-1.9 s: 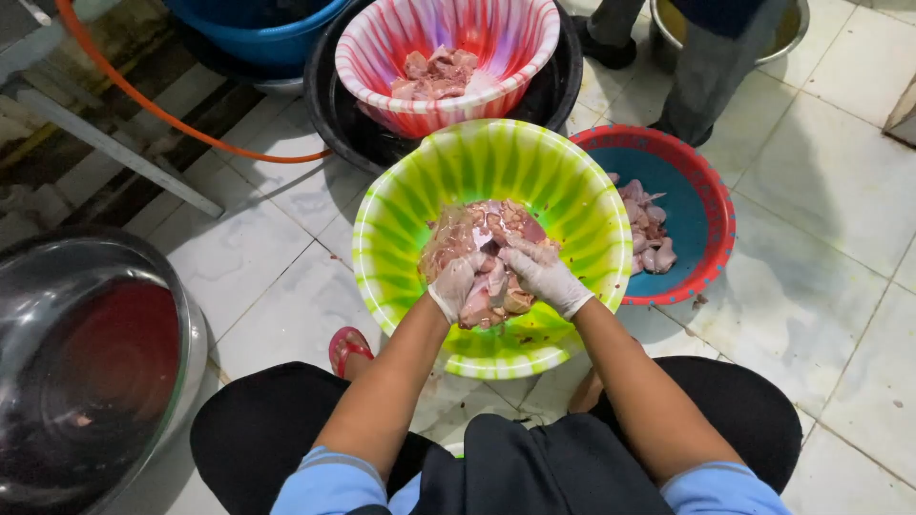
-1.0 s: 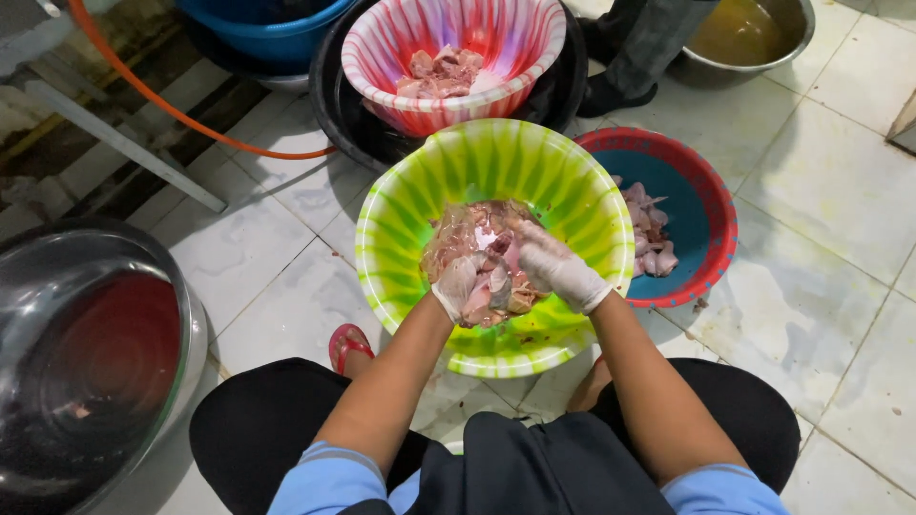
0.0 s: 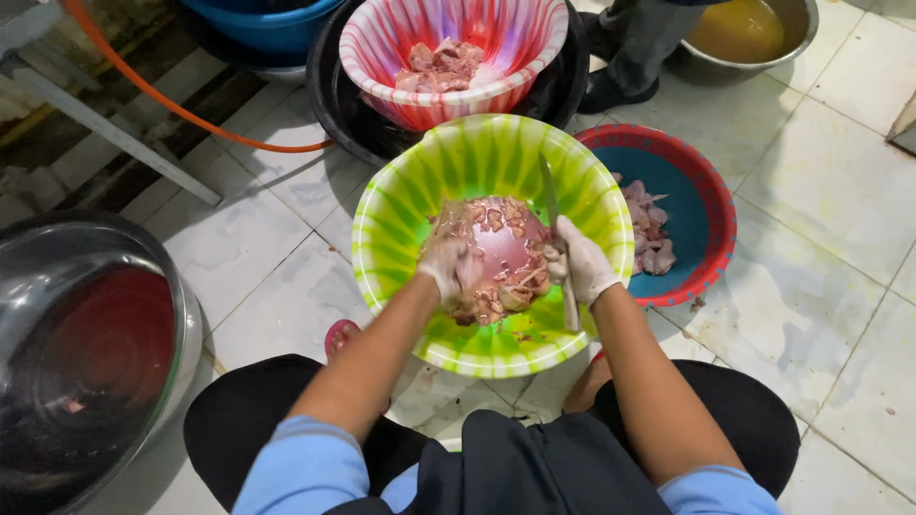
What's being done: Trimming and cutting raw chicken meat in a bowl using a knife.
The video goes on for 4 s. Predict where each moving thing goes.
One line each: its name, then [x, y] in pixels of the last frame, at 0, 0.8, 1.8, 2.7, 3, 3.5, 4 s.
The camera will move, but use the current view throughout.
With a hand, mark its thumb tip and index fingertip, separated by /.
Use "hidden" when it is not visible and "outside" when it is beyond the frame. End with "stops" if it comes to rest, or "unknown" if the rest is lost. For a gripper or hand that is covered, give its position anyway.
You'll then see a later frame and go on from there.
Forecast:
knife with a cream handle: [557, 240] [581, 230] [488, 277] [511, 185] [473, 218] [483, 231] [482, 226]
pink raw chicken piece: [467, 269] hidden [468, 298] [437, 252] [459, 233] [451, 241] [423, 259]
left hand: [468, 253]/[472, 259] [532, 311]/[518, 300] [476, 290]/[473, 289] [436, 237]/[449, 229] [453, 254]/[449, 211] [446, 270]/[460, 224] [424, 235]/[424, 248]
right hand: [561, 215]/[549, 237] [590, 206]/[574, 222] [490, 253]/[481, 277] [516, 164]/[482, 177] [463, 204]/[453, 217] [471, 249]/[465, 230] [475, 222]/[467, 211]

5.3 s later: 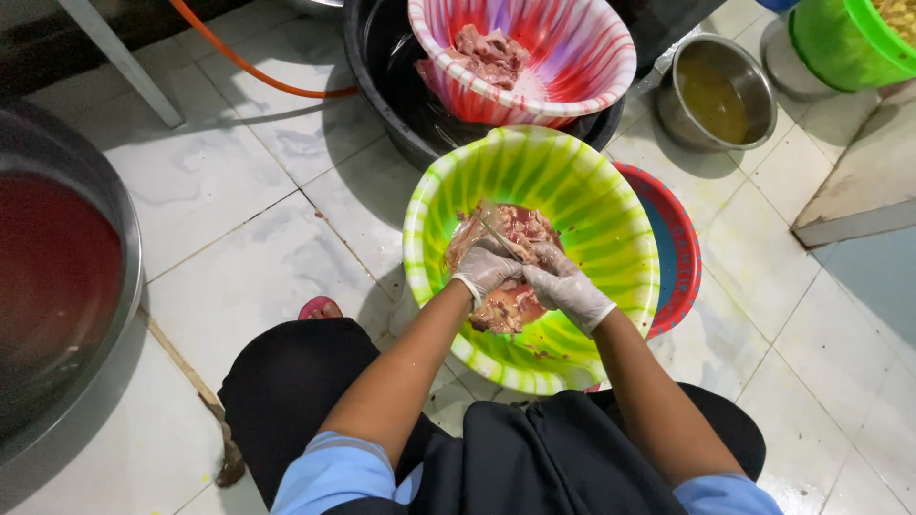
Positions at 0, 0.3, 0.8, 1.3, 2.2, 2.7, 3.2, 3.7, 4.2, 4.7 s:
knife with a cream handle: [521, 255] [516, 254] [530, 239] [570, 218] [590, 283] [691, 278] [732, 263] [709, 216] [667, 171] [666, 178]
pink raw chicken piece: [512, 260] [506, 269] [509, 254] [512, 251] [476, 257] [486, 203] [522, 63] [493, 65] stops
left hand: [522, 267]/[517, 246] [516, 267]/[511, 250] [525, 274]/[518, 260] [504, 265]/[515, 239] [484, 243]/[482, 242] [557, 201]/[563, 203] [622, 85]/[625, 62] [648, 291]/[648, 270] [607, 288]/[610, 271] [633, 286]/[608, 254]
right hand: [526, 271]/[525, 253] [515, 265]/[517, 250] [518, 226]/[519, 228] [565, 198]/[568, 207] [579, 250]/[569, 264] [713, 253]/[682, 242] [766, 249]/[743, 230] [738, 209]/[726, 183] [698, 163]/[680, 140] [702, 168]/[677, 142]

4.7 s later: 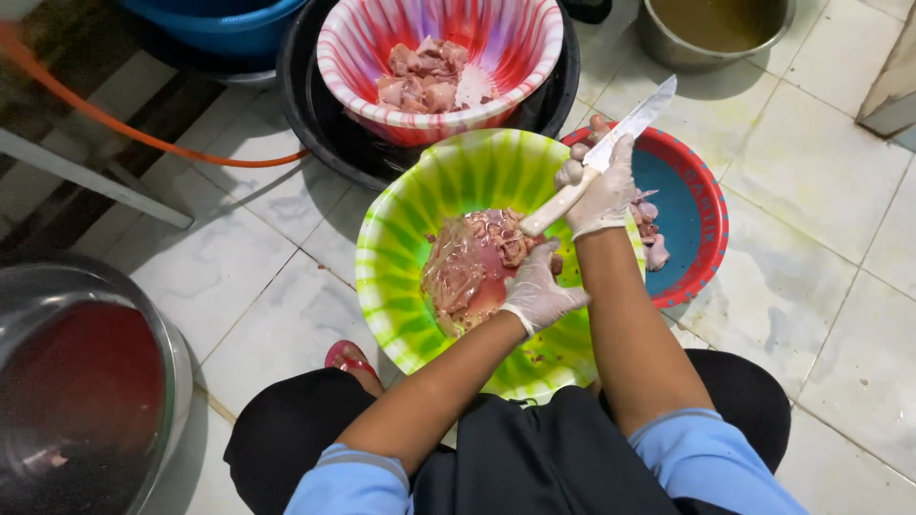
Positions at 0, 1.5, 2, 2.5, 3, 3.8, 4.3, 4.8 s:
knife with a cream handle: [597, 157] [597, 154] [668, 180] [662, 198] [550, 258] [522, 265] [494, 290] [563, 265]
small raw chicken piece: hidden hidden hidden hidden [513, 277] [507, 262] [514, 260] [571, 192]
left hand: [583, 287]/[558, 256] [569, 263]/[555, 248] [522, 270]/[504, 250] [511, 266]/[513, 263] [500, 269]/[497, 265] [463, 295]/[461, 264] [474, 293]/[460, 273] [466, 279]/[461, 266]
right hand: [631, 136]/[596, 116] [623, 132]/[592, 118] [693, 158]/[663, 144] [686, 175]/[656, 165] [525, 257]/[529, 250] [505, 260]/[505, 266] [491, 279]/[483, 269] [548, 228]/[547, 203]

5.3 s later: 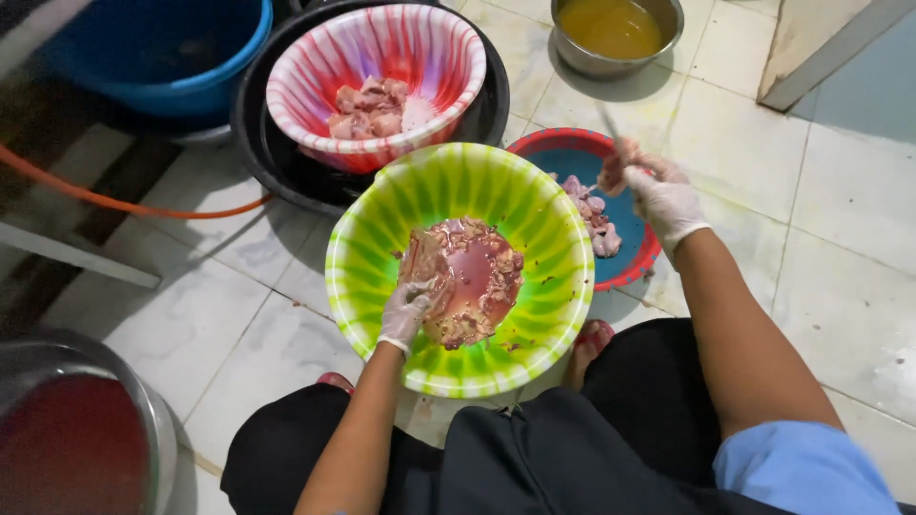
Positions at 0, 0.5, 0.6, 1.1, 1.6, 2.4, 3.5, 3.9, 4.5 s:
knife with a cream handle: [627, 154] [741, 166] [770, 168] [816, 382] [842, 502] hidden hidden hidden hidden
large black tub of chicken: hidden hidden hidden outside outside outside [829, 510] [865, 430] [845, 382]
small raw chicken piece: [615, 169] [392, 40] [367, 92] stops
left hand: [426, 295]/[425, 285] [431, 297]/[432, 288] [425, 302]/[426, 293] [436, 283]/[439, 277] [399, 286]/[403, 279] [389, 272]/[393, 267] [337, 272]/[337, 269] [392, 250]/[390, 247] [412, 294]/[412, 284]
right hand: [614, 164]/[617, 149] [645, 28]/[666, 19] [754, 121]/[739, 117] outside [796, 487]/outside [756, 383]/[763, 392] outside outside [777, 472]/[815, 481]

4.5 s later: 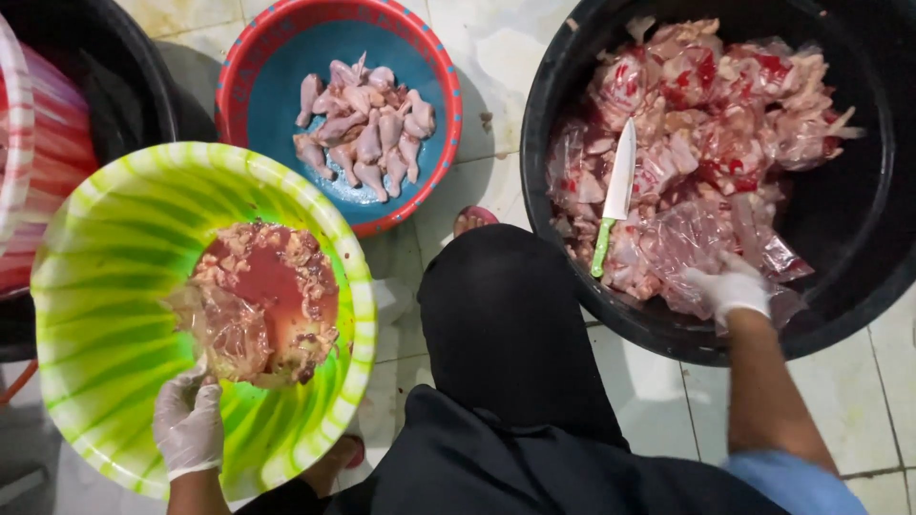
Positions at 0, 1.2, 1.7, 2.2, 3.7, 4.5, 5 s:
knife with a cream handle: hidden [633, 240] [624, 263] [663, 268] outside [231, 305] [208, 354]
plastic bag of raw chicken: hidden [616, 263] [619, 253] [628, 244] [310, 63] [226, 317] [204, 366]
left hand: [210, 381]/[202, 371] [212, 406]/[202, 390] [221, 396]/[213, 379] [201, 418]/[195, 404] [72, 432]/[54, 431] [211, 336]/[210, 321] [144, 343]/[155, 351]
right hand: [685, 275]/[727, 256] [614, 257]/[642, 221] [604, 250]/[611, 243] [627, 229]/[635, 249] outside [217, 317]/[211, 292] [198, 372]/[198, 352]

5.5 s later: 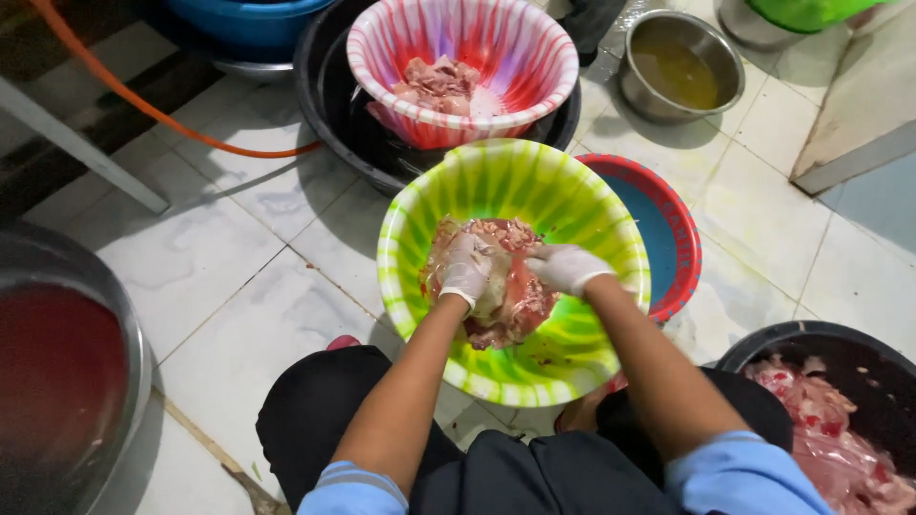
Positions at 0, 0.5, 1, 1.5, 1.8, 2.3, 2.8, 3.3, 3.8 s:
knife with a cream handle: [535, 255] [510, 246] [504, 234] [513, 232] [515, 218] [551, 179] [551, 278] [535, 287] [550, 218]
plastic bag of raw chicken: [490, 279] [492, 277] [481, 266] [480, 259] [479, 259] [504, 258] [491, 278] [487, 269] [503, 274]
left hand: [480, 248]/[479, 250] [496, 261]/[492, 257] [506, 302]/[502, 266] [510, 283]/[506, 263] [511, 268]/[503, 264] [528, 268]/[515, 263] [470, 276]/[465, 272] [460, 269]/[463, 270] [519, 328]/[482, 246]
right hand: [524, 260]/[527, 254] [492, 264]/[495, 235] [492, 245]/[491, 229] [509, 243]/[506, 228] [507, 226]/[512, 217] [548, 192]/[549, 186] [534, 291]/[536, 274] [535, 287]/[540, 283] [530, 237]/[537, 234]

